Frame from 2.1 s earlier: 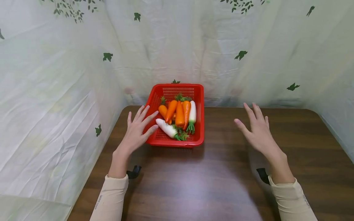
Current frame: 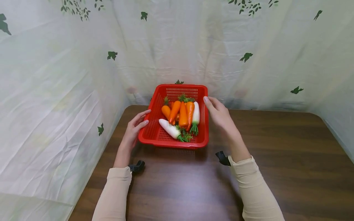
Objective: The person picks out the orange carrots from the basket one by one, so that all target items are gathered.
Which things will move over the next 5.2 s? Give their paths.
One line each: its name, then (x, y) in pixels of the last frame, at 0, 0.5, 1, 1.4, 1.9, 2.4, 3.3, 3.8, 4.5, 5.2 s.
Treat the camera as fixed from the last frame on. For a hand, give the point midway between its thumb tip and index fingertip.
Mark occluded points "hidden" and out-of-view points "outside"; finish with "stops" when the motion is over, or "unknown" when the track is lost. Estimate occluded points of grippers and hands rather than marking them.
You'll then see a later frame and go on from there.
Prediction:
orange toy carrot: (183, 115) (183, 115) (183, 115) (181, 119) (180, 118) (181, 116) (186, 109) (195, 113) (213, 113) (234, 120)
right hand: (200, 98) (191, 98) (184, 101) (177, 109) (173, 117) (174, 117) (181, 110) (190, 114) (208, 111) (228, 119)

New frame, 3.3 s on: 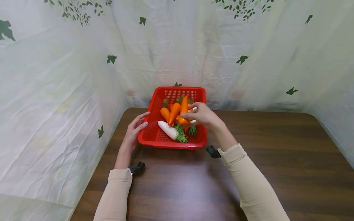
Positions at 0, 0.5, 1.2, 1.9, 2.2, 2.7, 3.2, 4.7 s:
orange toy carrot: (184, 110) (193, 114) (211, 114) (231, 120) (232, 125) (232, 129) (230, 129) (229, 127)
right hand: (179, 112) (188, 115) (206, 112) (225, 120) (226, 125) (226, 129) (227, 127) (201, 102)

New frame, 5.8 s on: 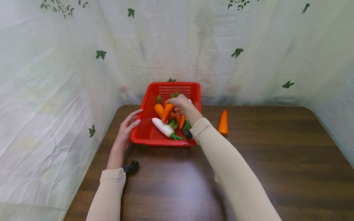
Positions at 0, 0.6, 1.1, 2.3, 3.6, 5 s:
orange toy carrot: (168, 111) (166, 112) (167, 109) (174, 108) (209, 112) (236, 121)
right hand: (165, 102) (160, 109) (161, 108) (169, 107) (205, 110) (232, 120)

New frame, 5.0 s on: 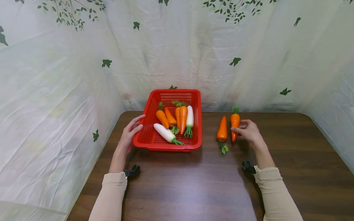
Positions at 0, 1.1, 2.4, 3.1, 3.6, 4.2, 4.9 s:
right hand: (231, 125) (231, 127) (218, 112) (198, 108) (187, 105) (178, 100) (174, 108)

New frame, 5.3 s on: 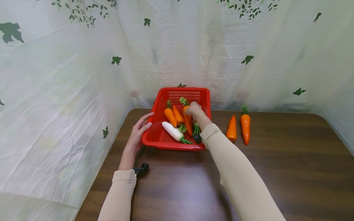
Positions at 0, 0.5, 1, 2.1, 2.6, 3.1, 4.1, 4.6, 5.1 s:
orange toy carrot: (188, 118) (188, 118) (191, 111) (207, 124) (212, 124) (229, 126) (261, 126) (268, 132) (261, 133)
right hand: (182, 112) (182, 113) (186, 105) (203, 113) (207, 113) (223, 114) (256, 116) (264, 122) (257, 125)

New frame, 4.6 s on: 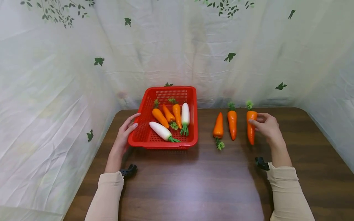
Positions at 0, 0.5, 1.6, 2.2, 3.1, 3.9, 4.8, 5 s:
orange toy carrot: (251, 126) (245, 128) stops
right hand: (248, 117) (242, 120) (240, 111) (215, 110) (197, 111) (180, 106) (165, 103) (162, 105)

